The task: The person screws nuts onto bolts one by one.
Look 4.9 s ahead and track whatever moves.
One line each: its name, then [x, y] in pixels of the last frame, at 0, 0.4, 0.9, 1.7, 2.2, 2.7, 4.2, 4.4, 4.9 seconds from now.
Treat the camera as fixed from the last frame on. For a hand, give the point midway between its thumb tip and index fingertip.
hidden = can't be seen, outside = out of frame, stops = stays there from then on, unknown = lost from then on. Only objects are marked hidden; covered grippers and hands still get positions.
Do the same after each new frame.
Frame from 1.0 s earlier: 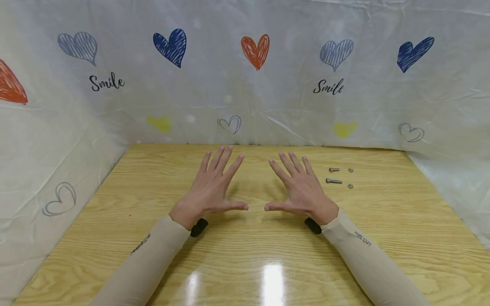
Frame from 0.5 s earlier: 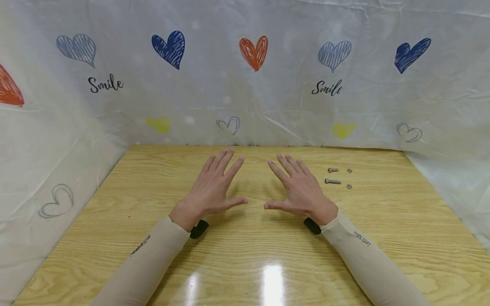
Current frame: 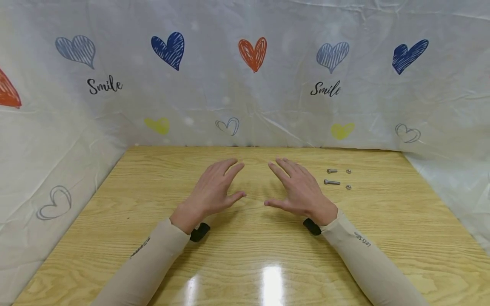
left hand: [230, 178] [232, 180] [238, 180] [253, 179] [265, 180] [278, 181] [302, 183] [304, 182] [306, 181]
right hand: [253, 182] [255, 181] [260, 181] [277, 180] [290, 179] [302, 179] [323, 179] stops

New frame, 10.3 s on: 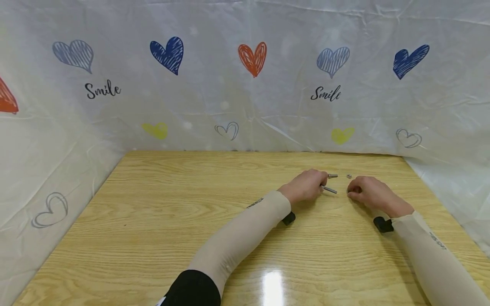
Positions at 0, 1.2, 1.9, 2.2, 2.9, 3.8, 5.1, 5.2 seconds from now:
long silver bolt: [328, 190] [322, 188] [316, 188] [313, 188] [307, 187] [297, 187] [280, 186] [279, 186]
silver hex nut: [350, 191] [346, 190] [340, 190] [337, 190] [330, 190] [319, 190] [298, 188] [296, 188]
left hand: [307, 186] [300, 186] [295, 186] [292, 187] [286, 187] [276, 187] [260, 186] [259, 186]
right hand: [330, 193] [329, 190] [323, 190] [320, 190] [312, 189] [302, 188] [281, 188] [279, 188]

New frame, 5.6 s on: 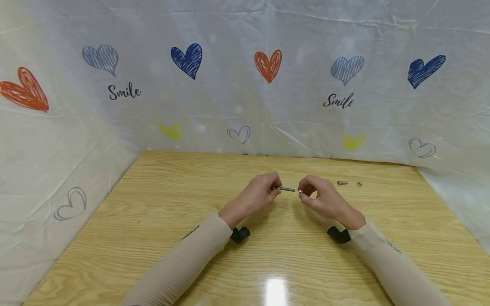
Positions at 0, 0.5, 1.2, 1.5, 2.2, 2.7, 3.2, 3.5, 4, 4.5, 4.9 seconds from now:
silver hex nut: [300, 192] [295, 190] [290, 190] stops
right hand: [283, 191] [278, 191] [272, 191] [272, 191] stops

